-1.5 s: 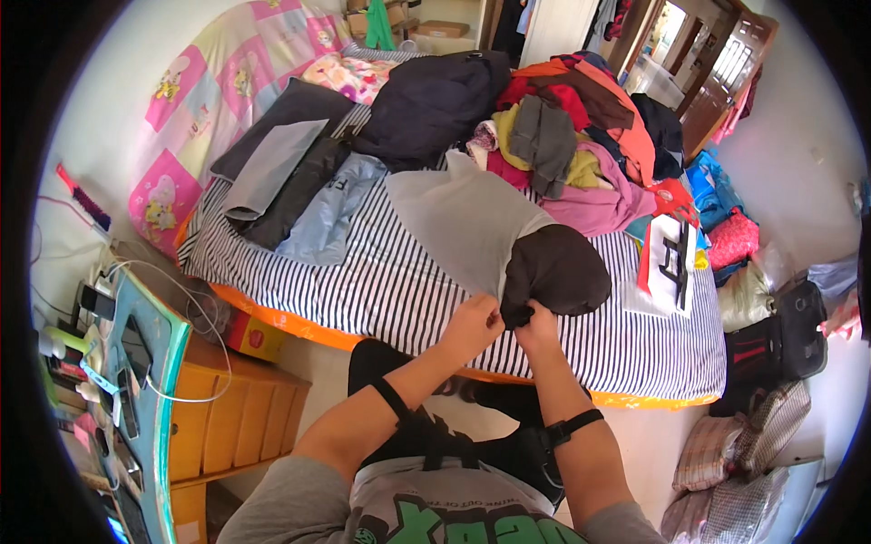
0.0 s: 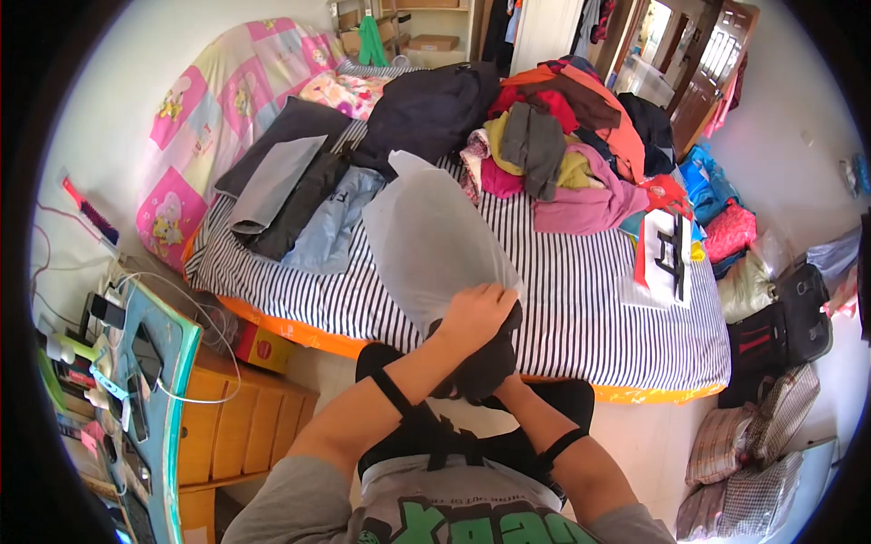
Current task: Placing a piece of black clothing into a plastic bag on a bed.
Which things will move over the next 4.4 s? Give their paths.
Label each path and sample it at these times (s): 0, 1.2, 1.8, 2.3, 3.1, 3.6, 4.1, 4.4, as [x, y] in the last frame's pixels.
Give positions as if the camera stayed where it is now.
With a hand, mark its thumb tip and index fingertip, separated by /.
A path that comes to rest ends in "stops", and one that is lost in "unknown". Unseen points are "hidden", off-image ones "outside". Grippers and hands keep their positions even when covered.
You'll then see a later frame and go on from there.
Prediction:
translucent plastic bag: [435, 245] [452, 249] [470, 260] [473, 259] [468, 270] stops
black garment: [479, 356] [535, 318] hidden hidden hidden hidden hidden hidden
left hand: [501, 306]/[502, 300] [507, 324]/[505, 318] [536, 362]/[536, 354] [470, 332]/[467, 323] [480, 392]/[480, 384] [475, 391]/[471, 389] stops
right hand: [466, 367]/[463, 344] [501, 324]/[494, 314] unknown

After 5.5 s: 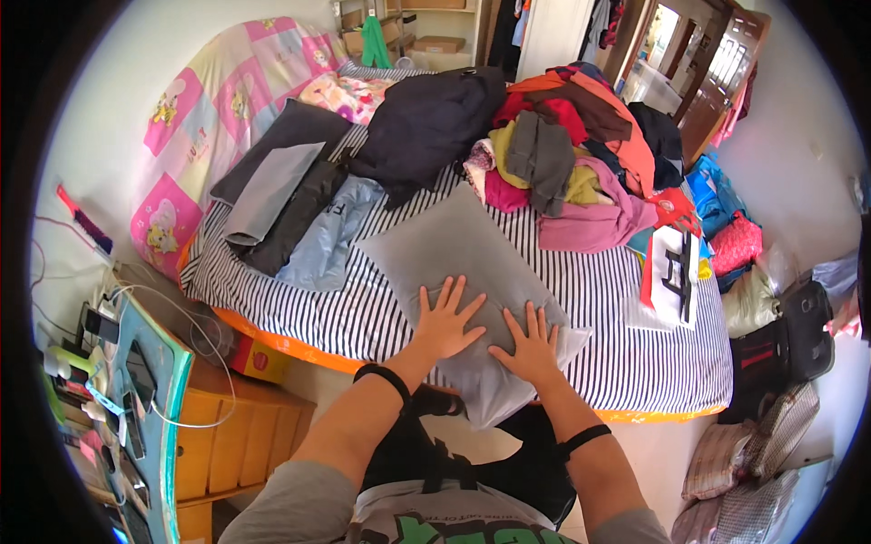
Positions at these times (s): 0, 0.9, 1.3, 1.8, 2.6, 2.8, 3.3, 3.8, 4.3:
left hand: [482, 330]/[481, 295] [480, 332]/[479, 300] [449, 348]/[425, 336] [443, 315]/[429, 294] [369, 348]/[373, 332] [360, 354]/[359, 345] [363, 359]/[362, 355] [358, 357]/[361, 360] [352, 347]/[350, 349]
right hand: [490, 351]/[506, 311] [503, 341]/[516, 308] [565, 336]/[577, 331] [536, 367]/[536, 367] [506, 392]/[517, 391] [511, 397]/[524, 396] [519, 400]/[516, 402] stops

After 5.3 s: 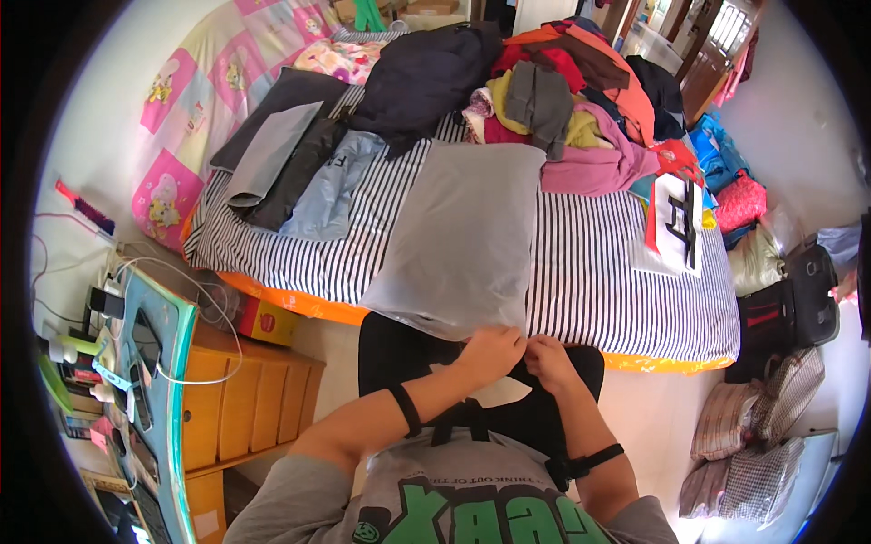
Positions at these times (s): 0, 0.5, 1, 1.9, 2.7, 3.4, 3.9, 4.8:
left hand: [513, 352]/[511, 347] [508, 351]/[511, 342] [481, 338]/[487, 328] [478, 326]/[478, 318] [446, 308]/[450, 297] [417, 333]/[412, 305] [389, 321]/[386, 302] [369, 300]/[364, 298]
right hand: [527, 340]/[525, 346] [526, 339]/[526, 345] [530, 331]/[536, 337] [527, 319]/[526, 324] [514, 331]/[518, 333] [522, 329]/[524, 334] [510, 332]/[512, 335] [512, 334]/[513, 336]

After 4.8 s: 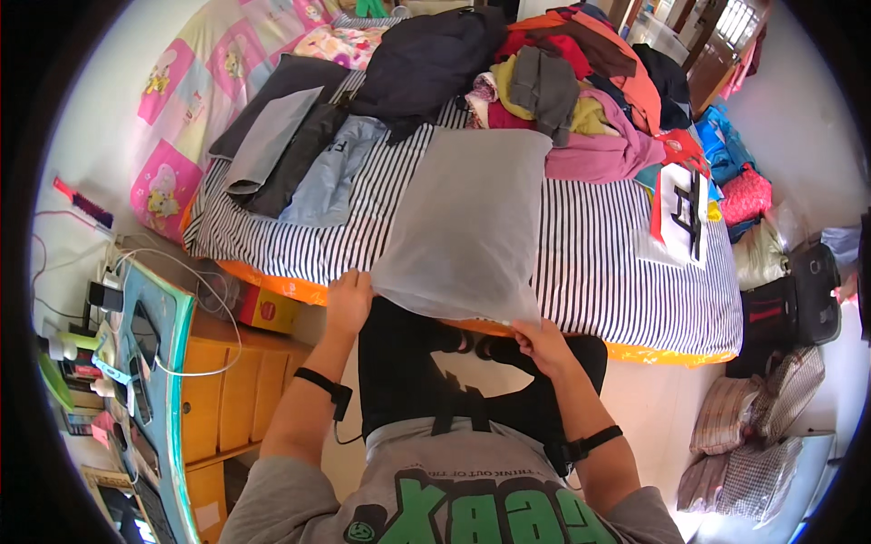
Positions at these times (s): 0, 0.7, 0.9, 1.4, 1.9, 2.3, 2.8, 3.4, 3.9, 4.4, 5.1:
left hand: [369, 287]/[364, 285] [368, 290]/[365, 285] [370, 291]/[367, 288] [390, 283]/[387, 279] [510, 336]/[514, 325] [490, 323]/[493, 314] [430, 304]/[432, 300] [414, 302]/[413, 299] stops
right hand: [514, 322]/[516, 324] [520, 321]/[523, 325] [520, 322]/[522, 325] [523, 320]/[525, 325] [522, 323]/[522, 327] [527, 316]/[528, 322] [532, 316]/[533, 319] [532, 315]/[534, 319] [540, 314]/[541, 320] [543, 310]/[543, 317] [546, 307]/[542, 317]

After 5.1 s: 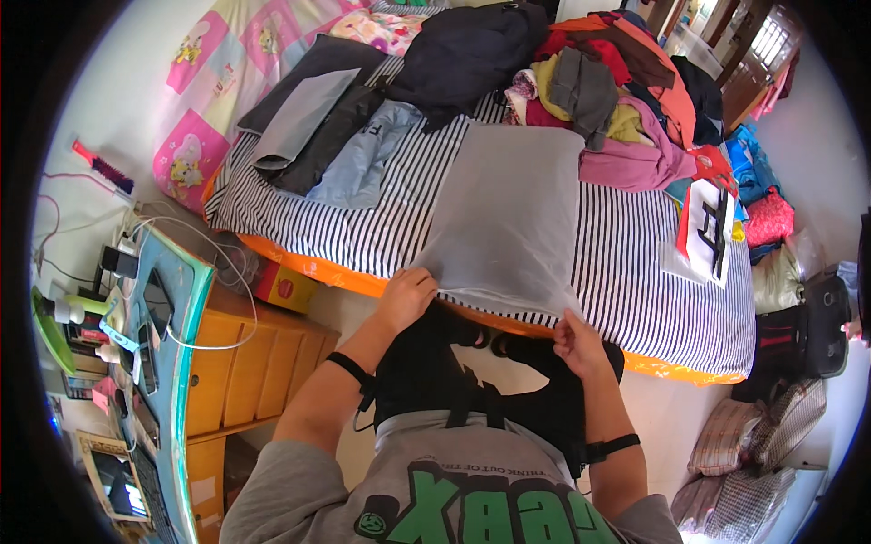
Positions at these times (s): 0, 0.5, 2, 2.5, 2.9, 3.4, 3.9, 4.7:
translucent plastic bag: [506, 218] [524, 224] [526, 226] [524, 227] stops
left hand: [433, 292]/[432, 289] [483, 308]/[481, 302] [458, 307]/[456, 302] [451, 312]/[449, 307] [443, 309]/[442, 302] [439, 311]/[437, 305] [433, 322]/[433, 320] [423, 316]/[424, 313]
right hand: [570, 310]/[564, 320] [500, 320]/[501, 323] [516, 303]/[518, 302] [514, 304]/[516, 302] [513, 312]/[514, 307] [533, 319]/[537, 316] [537, 329]/[538, 316] [552, 321]/[555, 319]

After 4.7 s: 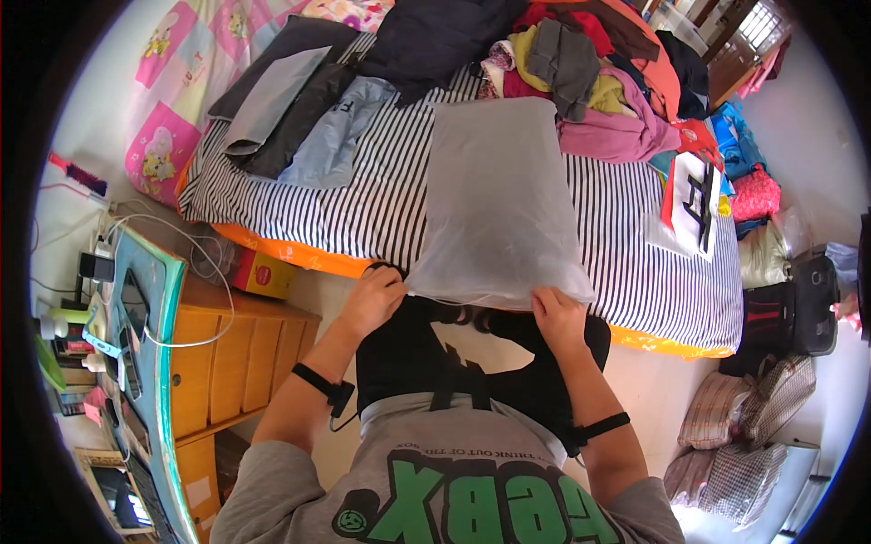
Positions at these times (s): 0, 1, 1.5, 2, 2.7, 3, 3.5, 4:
left hand: [401, 295]/[402, 292] [413, 299]/[416, 284] [440, 291]/[442, 286] [422, 286]/[425, 279] [411, 282]/[410, 277] stops
right hand: [536, 295]/[539, 294] [546, 303]/[550, 302] [561, 301]/[564, 300] [584, 302]/[589, 299] [580, 295]/[577, 291] [593, 293]/[592, 286] [593, 295]/[594, 289] [598, 293]/[598, 288]

